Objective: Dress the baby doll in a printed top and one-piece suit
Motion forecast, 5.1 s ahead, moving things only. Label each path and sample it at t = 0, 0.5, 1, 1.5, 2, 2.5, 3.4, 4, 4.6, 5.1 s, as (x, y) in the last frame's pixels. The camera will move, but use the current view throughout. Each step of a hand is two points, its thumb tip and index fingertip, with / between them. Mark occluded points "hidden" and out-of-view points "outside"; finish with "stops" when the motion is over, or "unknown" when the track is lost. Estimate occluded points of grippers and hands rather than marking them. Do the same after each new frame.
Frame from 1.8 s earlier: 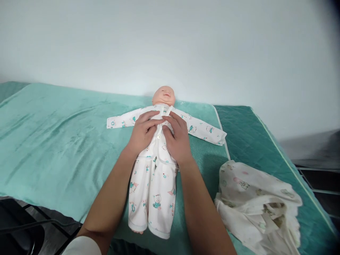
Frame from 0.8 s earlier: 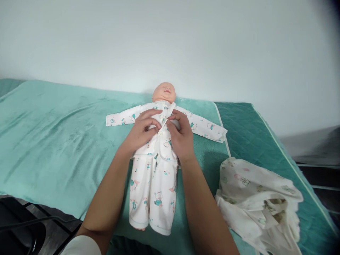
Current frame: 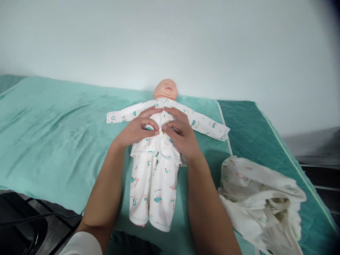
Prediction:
white baby top with teal print: (161, 127) (160, 128) (160, 128) (160, 127) (160, 127) (161, 126) (186, 123) (183, 135) (188, 141) (191, 140)
left hand: (161, 133)/(159, 134) (156, 132)/(158, 135) (155, 133)/(158, 134) (155, 132)/(157, 134) (156, 132)/(158, 133) (163, 131)/(163, 130) (123, 103)/(122, 108) (136, 105)/(137, 108) (139, 113)/(149, 103) (131, 109)/(137, 103)
right hand: (163, 127)/(163, 133) (162, 128)/(161, 134) (161, 130)/(159, 135) (160, 131)/(160, 136) (159, 132)/(160, 136) (159, 128)/(162, 133) (200, 116)/(202, 114) (183, 107)/(176, 103) (174, 114)/(167, 101) unknown

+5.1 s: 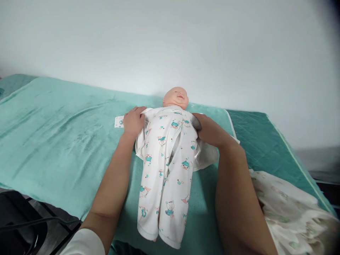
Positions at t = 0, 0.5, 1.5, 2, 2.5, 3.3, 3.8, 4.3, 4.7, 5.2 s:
baby doll: (170, 140) (168, 142) (180, 142) (173, 141) (176, 140) (167, 138) (168, 137) (159, 138) (166, 140) (167, 140)
white baby top with teal print: (205, 152) (200, 128) (147, 142) (212, 138) (205, 144) (206, 146) (207, 149) (199, 145) (218, 156) (218, 156)
left hand: (141, 115)/(146, 109) (142, 113)/(143, 107) (132, 122)/(136, 114) (144, 119)/(146, 113) (153, 123)/(160, 111) (197, 129)/(196, 126) (197, 130)/(199, 129) (178, 117)/(182, 113) (192, 126)/(194, 122) (157, 119)/(157, 114)

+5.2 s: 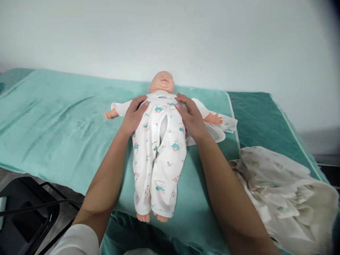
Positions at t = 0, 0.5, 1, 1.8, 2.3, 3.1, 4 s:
white baby pants with teal print: (159, 152) (157, 156) (156, 161) (156, 172) (157, 152) (155, 164) (144, 213)
left hand: (149, 102)/(150, 98) (157, 110)/(148, 109) (147, 112)/(141, 114) (142, 137)/(139, 140) (148, 118)/(145, 120) (143, 136)/(143, 136) (134, 188)/(125, 193)
right hand: (176, 106)/(175, 101) (168, 115)/(173, 107) (179, 137)/(184, 136) (172, 144)/(179, 135) (170, 132)/(181, 135) (168, 159)/(175, 157) (156, 199)/(165, 181)

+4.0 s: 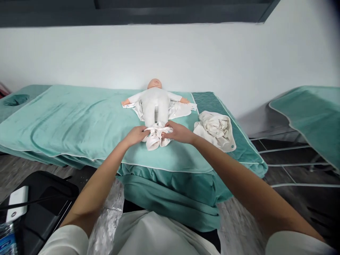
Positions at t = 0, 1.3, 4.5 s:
baby doll: (155, 101) hidden (105, 97)
white baby pants with teal print: (157, 135) (144, 132) (142, 132)
left hand: (150, 131)/(145, 135) (133, 90)/(119, 89) (98, 101)/(100, 107)
right hand: (161, 136)/(165, 130) (150, 127)/(146, 126) (121, 85)/(124, 92)

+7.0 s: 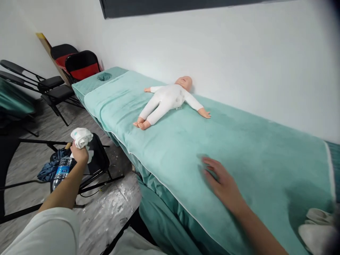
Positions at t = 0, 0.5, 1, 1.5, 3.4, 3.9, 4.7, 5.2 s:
white baby top with teal print: (81, 139) (82, 153) (83, 150) (83, 149) hidden (82, 155) (83, 150) (82, 151)
white baby pants with teal print: (81, 135) (83, 151) (84, 149) (84, 147) hidden (84, 152) (84, 148) (84, 149)
left hand: (86, 144)/(80, 140) (88, 164)/(80, 157) (82, 162)/(82, 152) (87, 156)/(82, 151) unknown
right hand: (203, 170)/(201, 161) (214, 182)/(211, 175) (215, 183)/(211, 175) (214, 182)/(211, 175) (222, 196)/(215, 187) (221, 195)/(215, 187) (220, 194)/(215, 186) (219, 193)/(215, 186)

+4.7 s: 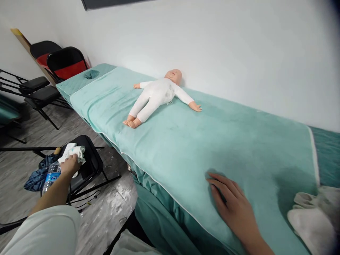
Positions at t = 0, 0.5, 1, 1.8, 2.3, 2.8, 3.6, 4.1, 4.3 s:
white baby top with teal print: (73, 155) (72, 156) (70, 159) (79, 159) stops
white baby pants with teal print: (75, 153) (74, 153) (71, 157) (82, 156) stops
bundle of cream baby clothes: (318, 220) (318, 220) (318, 220) outside (228, 147) (217, 146) (218, 151) (230, 150) (254, 159)
left hand: (81, 162)/(77, 158) (84, 162)/(80, 157) (94, 150)/(89, 141) (221, 157)/(221, 150) (218, 141)/(212, 134) (203, 131)/(200, 131) (201, 133)/(198, 128) (187, 123)/(194, 123) (189, 124)/(195, 123)
right hand: (212, 188)/(207, 181) (211, 187)/(207, 181) (240, 194)/(237, 183) outside (260, 131)/(257, 125) (217, 141)/(223, 130) (224, 143)/(236, 136) (310, 151)/(287, 131) outside

